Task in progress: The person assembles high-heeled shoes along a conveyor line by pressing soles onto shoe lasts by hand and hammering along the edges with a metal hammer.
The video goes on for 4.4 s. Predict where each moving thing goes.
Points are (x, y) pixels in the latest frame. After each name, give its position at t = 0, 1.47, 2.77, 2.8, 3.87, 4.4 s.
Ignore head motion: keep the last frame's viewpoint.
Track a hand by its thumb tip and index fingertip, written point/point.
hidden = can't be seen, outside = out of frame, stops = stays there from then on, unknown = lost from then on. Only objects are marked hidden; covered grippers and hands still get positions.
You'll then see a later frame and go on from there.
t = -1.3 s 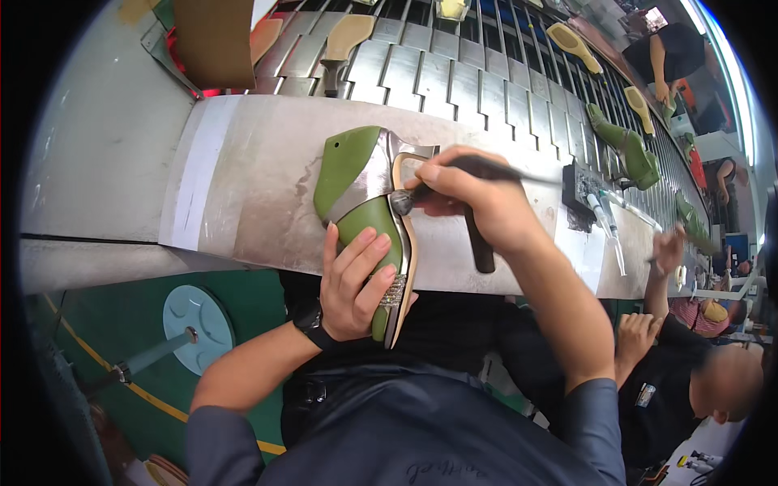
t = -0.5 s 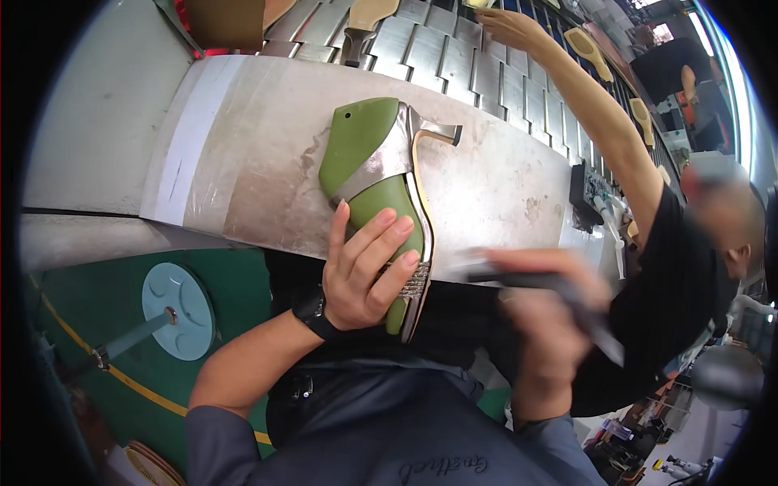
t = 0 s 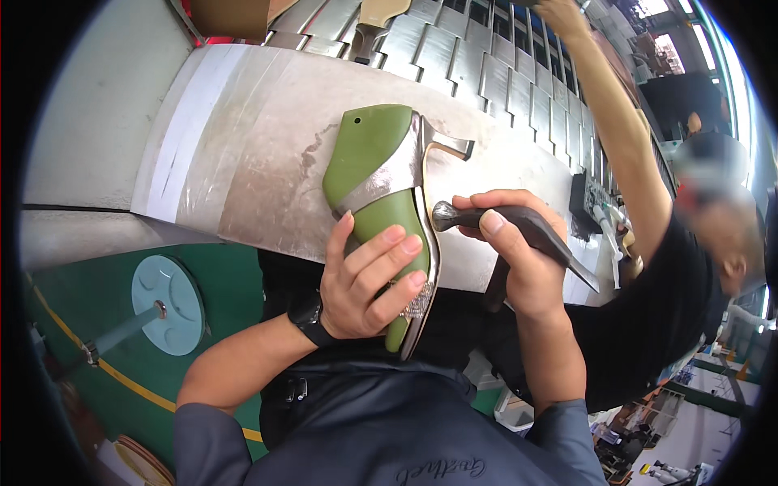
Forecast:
metal shoemaker's hammer: (517, 227) (453, 219) stops
high-heeled shoe on green last: (387, 207) (312, 164) (387, 361) (387, 360) (373, 327) (539, 182)
left hand: (413, 278)/(416, 272) (181, 246)/(214, 179) (328, 373)/(339, 302) (326, 372)/(336, 304) (313, 267)/(312, 259) (310, 196)/(299, 202)
right hand: (482, 210)/(474, 193) (483, 268)/(468, 223) (408, 380)/(419, 370) (407, 380)/(418, 370) (412, 368)/(398, 326) (551, 254)/(531, 190)

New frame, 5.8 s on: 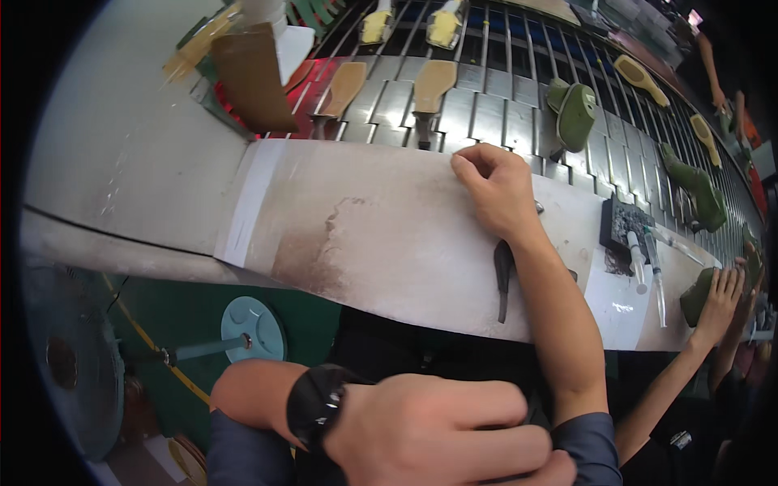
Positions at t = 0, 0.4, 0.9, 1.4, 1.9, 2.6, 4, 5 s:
tan sole with heel: (432, 90) (427, 85) (526, 133) (509, 132) (501, 131) (507, 190) (504, 183) (471, 205)
green last with strapped upper: (445, 26) (445, 26) (445, 26) (438, 15) (390, 72) (347, 202) (352, 209) (277, 226)
left hand: outside (426, 125)/(409, 99) (449, 132)/(462, 101) (452, 35)/(405, 16) (377, 121)/(337, 68) (306, 254)/(270, 215) (312, 264)/(273, 229) (235, 250)/(217, 220)
right hand: (459, 156)/(458, 158) (458, 153)/(456, 150) (493, 135)/(493, 130) (465, 168)/(465, 157) (477, 143)/(472, 133) (466, 237)/(507, 199) (439, 212)/(442, 231) (445, 283)/(463, 259)

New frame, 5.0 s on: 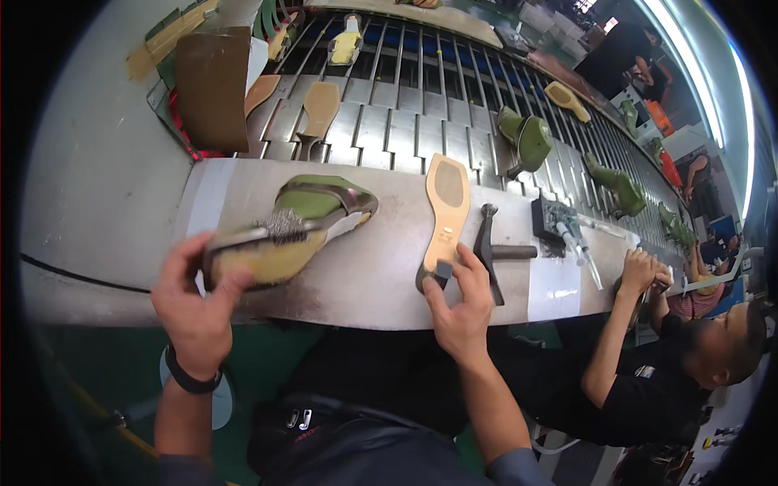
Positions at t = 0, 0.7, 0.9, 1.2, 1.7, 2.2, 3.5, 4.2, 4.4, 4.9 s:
tan sole with heel: (446, 213) (462, 324) (472, 335) (410, 312) (384, 312) (374, 314) (412, 238) (278, 363) (263, 351) (223, 313)
green last with strapped upper: (295, 233) (334, 195) (357, 223) (362, 209) (359, 239) (349, 244) (351, 244) (284, 293) (278, 293) (265, 270)
left hand: (240, 264)/(215, 231) (318, 105)/(327, 86) (329, 105)/(364, 96) (370, 183)/(406, 160) (384, 339)/(411, 211) (374, 344)/(402, 216) (363, 194)/(405, 117) (242, 309)/(215, 283) (234, 302)/(188, 264) (187, 237)/(177, 217)
right hand: (433, 280)/(447, 257) (454, 352)/(434, 345) (460, 366)/(438, 348) (422, 349)/(383, 335) (398, 343)/(364, 331) (387, 348)/(358, 332) (440, 249)/(400, 249) (297, 385)/(297, 382) (272, 386)/(284, 379) (274, 331)/(291, 330)

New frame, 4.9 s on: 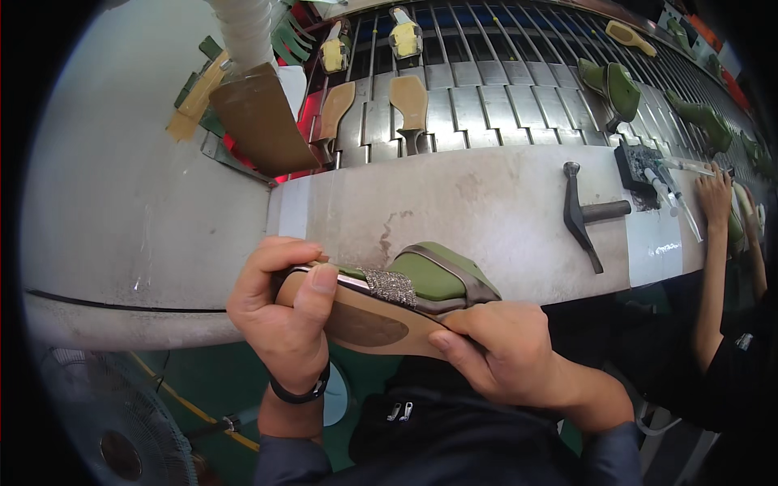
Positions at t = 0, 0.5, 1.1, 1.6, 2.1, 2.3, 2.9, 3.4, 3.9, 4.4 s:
tan sole with heel: (383, 328) (434, 330) (498, 298) (483, 297) (449, 300) (446, 297) (453, 261) (470, 258) (472, 258) (467, 265)
green last with strapped upper: (419, 279) (449, 290) (503, 262) (453, 286) (431, 269) (428, 268) (424, 259) (440, 259) (443, 256) (437, 257)
left hand: (331, 266)/(314, 249) (383, 269)/(360, 230) (368, 196)/(426, 199) (444, 158)/(489, 191) (384, 189)/(479, 216) (381, 192)/(477, 215) (414, 113)/(466, 158) (456, 146)/(470, 154) (472, 198)/(468, 145) (458, 181)/(462, 147)
right hand: (433, 334)/(450, 329) (440, 323)/(467, 245) (586, 330)/(579, 282) (477, 269)/(486, 195) (467, 278)/(470, 259) (460, 274)/(456, 248) (451, 193)/(448, 175) (454, 204)/(479, 213) (466, 189)/(470, 208) (448, 223)/(467, 209)

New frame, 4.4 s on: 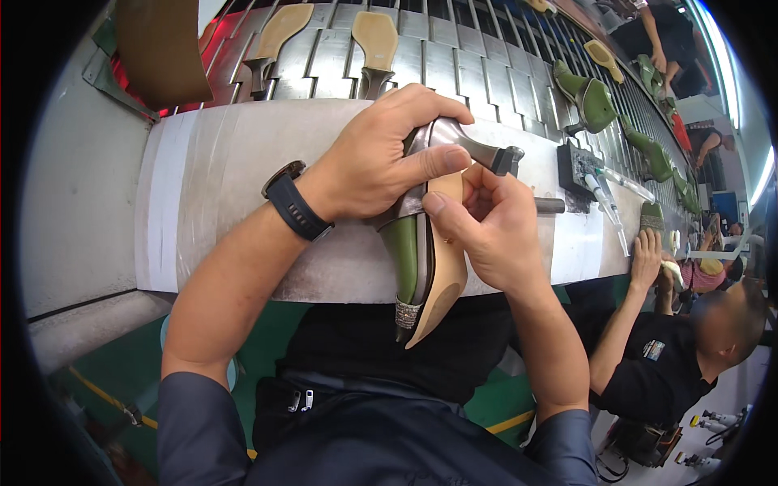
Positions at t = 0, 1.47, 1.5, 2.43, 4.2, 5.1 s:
tan sole with heel: (445, 255) (367, 265) (366, 263) (379, 253) (402, 191) (403, 186)
green last with strapped upper: (406, 241) (381, 210) (379, 208) (376, 206) (363, 186) (359, 183)
left hand: (467, 159)/(463, 114) (345, 269)/(329, 242) (345, 266)/(331, 245) (348, 255)/(340, 212) (363, 237)/(341, 158) (369, 225)/(346, 149)
right hand: (424, 201)/(440, 184) (391, 252)/(408, 241) (392, 252)/(408, 241) (404, 249)/(405, 198) (489, 191)/(494, 182) (489, 181)/(493, 180)

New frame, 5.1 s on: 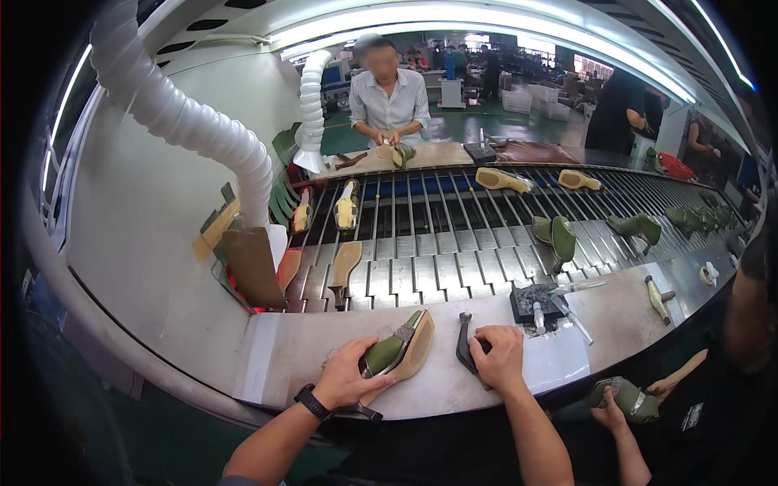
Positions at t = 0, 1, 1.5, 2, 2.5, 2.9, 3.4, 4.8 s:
metal shoemaker's hammer: (468, 349) (468, 349) (468, 349) (468, 349) (444, 349) (441, 365) (437, 368) (376, 372)
tan sole with heel: (411, 352) (407, 362) (404, 358) (402, 357) (397, 357) (405, 358) (399, 367) (371, 379)
left hand: (391, 375)/(376, 336) (389, 381)/(373, 340) (382, 382)/(367, 340) (379, 379)/(364, 339) (387, 379)/(374, 323) (394, 384)/(400, 321) (383, 391)/(398, 328) (373, 391)/(393, 326)
right hand: (474, 338)/(479, 337) (478, 347)/(480, 334) (475, 353)/(477, 340) (473, 355)/(474, 340) (471, 357)/(466, 331) (463, 378)/(457, 353) (433, 376)/(428, 364) (382, 391)/(384, 360)

